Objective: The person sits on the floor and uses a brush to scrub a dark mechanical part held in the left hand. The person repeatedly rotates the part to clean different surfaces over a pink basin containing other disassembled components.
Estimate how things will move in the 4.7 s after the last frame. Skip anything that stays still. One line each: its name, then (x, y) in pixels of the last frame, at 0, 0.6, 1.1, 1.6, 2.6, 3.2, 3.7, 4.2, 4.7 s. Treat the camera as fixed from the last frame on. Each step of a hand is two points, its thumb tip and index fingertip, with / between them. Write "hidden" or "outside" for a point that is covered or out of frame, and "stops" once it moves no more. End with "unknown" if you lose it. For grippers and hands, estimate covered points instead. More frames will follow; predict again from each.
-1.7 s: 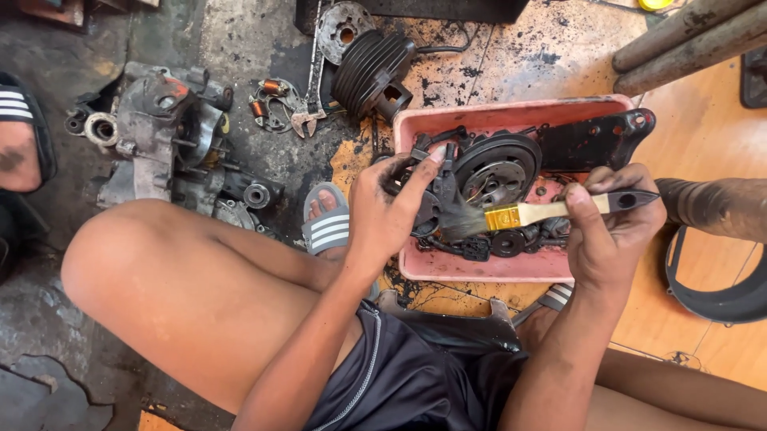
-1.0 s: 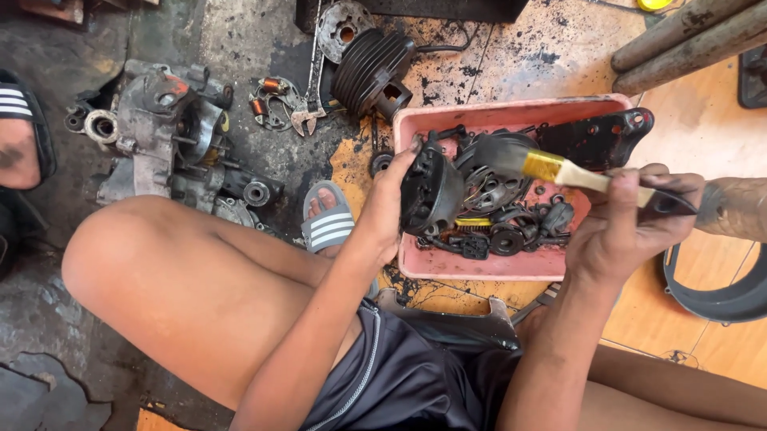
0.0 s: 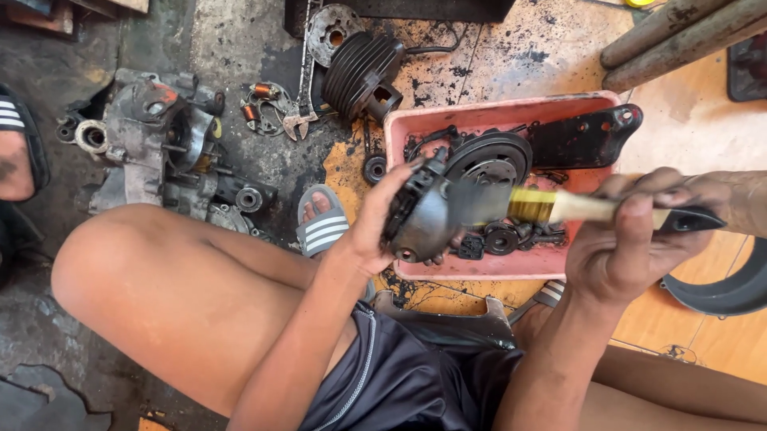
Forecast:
paintbrush with gold ferrule and black-tipped handle: (575, 208) (576, 207) (559, 204) (557, 206) (578, 198) (564, 221) (594, 215) (572, 222) (597, 218)
dark metal engine cover with spring lever: (422, 213) (417, 192) (426, 207) (422, 209) (430, 214) (427, 214) (431, 216) (437, 224) (441, 226)
left hand: (420, 168)/(446, 186) (397, 151)/(430, 166) (413, 164)/(426, 151) (413, 168)/(437, 155) (423, 167)/(445, 164) (423, 168)/(434, 167) (426, 170)/(450, 164) (436, 180)/(446, 170) (440, 180)/(450, 168)
right hand: (637, 196)/(678, 207) (636, 196)/(676, 204) (604, 194)/(650, 208) (607, 196)/(642, 201) (633, 193)/(673, 203) (613, 204)/(650, 207) (649, 202)/(693, 213) (627, 212)/(663, 210) (648, 209)/(687, 202)

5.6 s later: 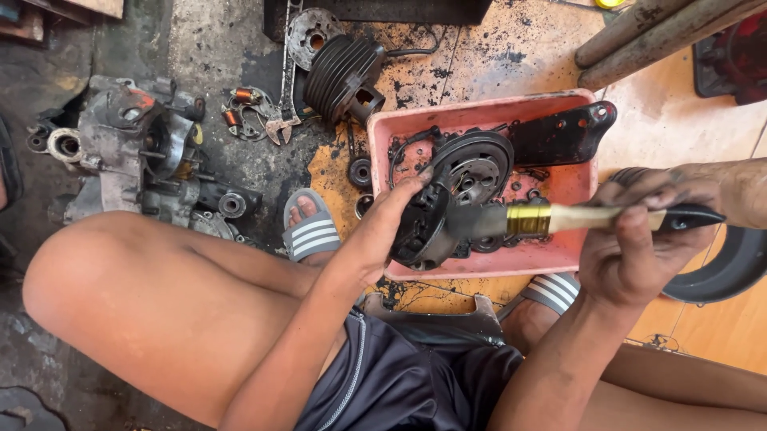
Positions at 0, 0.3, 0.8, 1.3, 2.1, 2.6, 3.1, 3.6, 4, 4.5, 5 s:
paintbrush with gold ferrule and black-tipped handle: (573, 218) (570, 229) (572, 193) (560, 196) (546, 215) (539, 206) (578, 214) (556, 217) (565, 217) (578, 222) (552, 215)
dark metal engine cover with spring lever: (422, 227) (421, 222) (426, 214) (423, 212) (416, 225) (414, 224) (407, 214) stops
left hand: (420, 178)/(436, 168) (418, 174)/(447, 182) (429, 181)/(397, 225) (454, 247)/(413, 179) (428, 259)/(411, 186) (421, 261)/(409, 188) (404, 240)/(406, 161) (382, 232)/(411, 175) (384, 231)/(409, 174) (379, 232)/(408, 174) (434, 252)/(409, 169)
right hand: (629, 206)/(672, 208) (625, 217)/(670, 211) (623, 178)/(664, 187) (613, 183)/(641, 193) (592, 206)/(634, 213) (579, 193)/(623, 204) (633, 200)/(671, 216) (608, 198)/(647, 210) (613, 197)/(657, 209) (637, 208)/(673, 222) (605, 205)/(641, 216)

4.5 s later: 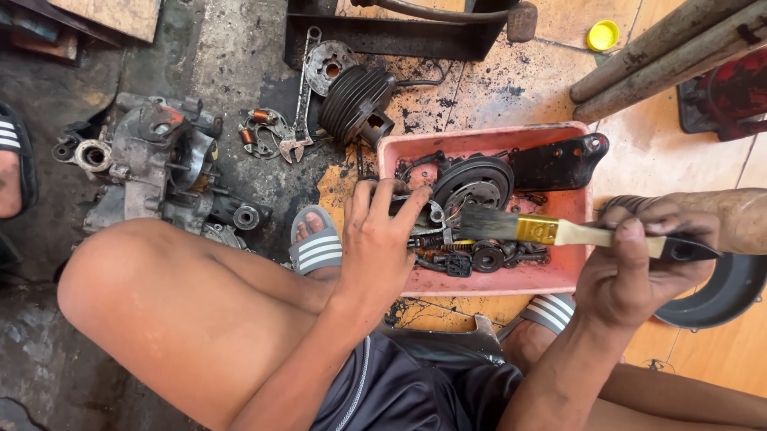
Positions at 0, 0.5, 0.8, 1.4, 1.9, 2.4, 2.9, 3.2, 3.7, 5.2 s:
paintbrush with gold ferrule and black-tipped handle: (579, 235) (555, 227) (558, 229) (550, 226) (538, 238) (530, 240) (534, 237) (531, 233) (555, 224) (536, 246)
dark metal engine cover with spring lever: (421, 221) (422, 224) (431, 229) (423, 226) (414, 221) (417, 220) (415, 226) (415, 226) (418, 227) (433, 233)
left hand: (392, 242)/(423, 188) (444, 262)/(423, 184) (460, 267)/(446, 208) (452, 265)/(408, 185) (450, 266)/(385, 183) (447, 263)/(394, 183) (447, 266)/(407, 192) (449, 267)/(402, 192) (450, 265)/(392, 181) (454, 262)/(423, 188)
right hand: (631, 222)/(664, 236) (603, 219)/(635, 229) (605, 221)/(642, 228) (592, 217)/(633, 228) (575, 226)/(602, 235) (565, 230)/(592, 236) (564, 227)/(593, 235) (563, 220)/(592, 228) (596, 217)/(633, 232) (567, 239)/(603, 244)

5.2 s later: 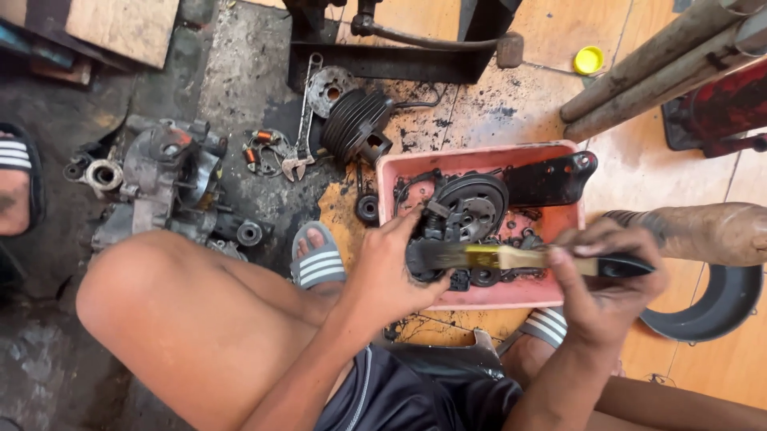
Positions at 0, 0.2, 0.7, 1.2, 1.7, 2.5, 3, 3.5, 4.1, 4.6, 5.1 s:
paintbrush with gold ferrule and black-tipped handle: (525, 257) (527, 258) (511, 259) (527, 240) (516, 248) (524, 239) (533, 252) (512, 251) (489, 284) (515, 212) (523, 209)
dark metal engine cover with spring lever: (428, 245) (431, 246) (426, 244) (423, 241) (423, 241) (416, 233) (414, 232) (413, 230) (420, 229) (450, 262) (448, 240)
left hand: (449, 274)/(418, 203) (456, 275)/(431, 207) (443, 279)/(423, 207) (439, 276)/(419, 206) (438, 278)/(416, 212) (438, 270)/(418, 196) (437, 268)/(418, 193) (437, 264)/(414, 190) (430, 275)/(416, 196) (442, 299)/(463, 233) (454, 274)/(445, 221)
right hand: (554, 250)/(587, 255) (565, 252)/(611, 256) (538, 249)/(571, 251) (557, 227)/(587, 233) (551, 236)/(583, 240) (560, 232)/(595, 238) (578, 242)/(616, 252) (553, 243)/(607, 248) (508, 305)/(553, 295) (555, 225)/(576, 212) (570, 220)/(585, 216)

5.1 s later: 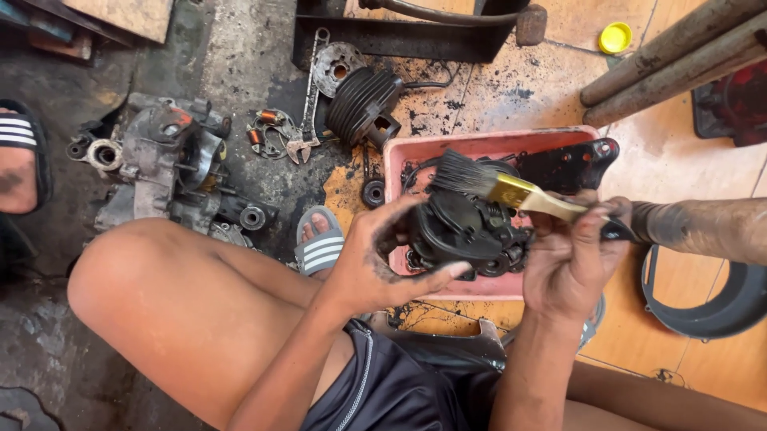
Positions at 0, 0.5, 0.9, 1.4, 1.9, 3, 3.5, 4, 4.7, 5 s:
paintbrush with gold ferrule and black-tipped handle: (539, 201) (586, 199) (598, 196) (565, 193) (540, 208) (581, 234) (566, 251) (543, 236) (537, 238) (525, 247)
dark metal engine cover with spring lever: (458, 233) (399, 205) (375, 223) (436, 217) (425, 239) (420, 246) (411, 244) stops
left hand: (463, 272)/(456, 214) (353, 197)/(388, 187) (315, 208)/(387, 204) (407, 187)/(430, 193) (395, 184)/(443, 193) (380, 195)/(446, 213) (377, 193)/(431, 213) (367, 178)/(432, 203) (372, 177)/(427, 203) (375, 177)/(433, 199)
right hand: (590, 215)/(607, 210) (626, 210)/(609, 205) (634, 210)/(621, 210) (615, 209)/(627, 207) (593, 213)/(616, 215) (628, 258)/(679, 257) (622, 270)/(668, 264) (583, 233)/(632, 238) (577, 232)/(632, 241) (561, 243)/(611, 253)

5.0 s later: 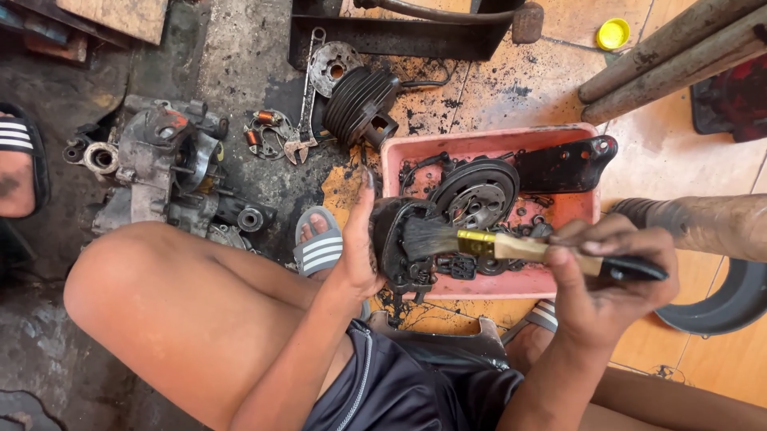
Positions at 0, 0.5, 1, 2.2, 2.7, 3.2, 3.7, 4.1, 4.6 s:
paintbrush with gold ferrule and black-tipped handle: (521, 249) (563, 245) (568, 246) (582, 255) (540, 305) (536, 317) (542, 304) (526, 312) (538, 314)
dark metal engine cover with spring lever: (406, 247) (411, 246) (419, 240) (429, 257) (416, 244) (414, 230) stops
left hand: (369, 181)/(429, 202) (371, 186)/(430, 192) (455, 275)/(445, 210) (419, 282)/(430, 231) (423, 259)/(411, 218) (427, 240)/(409, 205) (410, 239)/(415, 201) stops
right hand: (557, 245)/(608, 255) (611, 241)/(668, 268) (619, 239)/(664, 250) (639, 245)/(689, 260) (570, 319)/(620, 345) (578, 314)/(598, 361) (579, 305)/(593, 346) (545, 327)/(567, 345) (566, 326)/(601, 358)

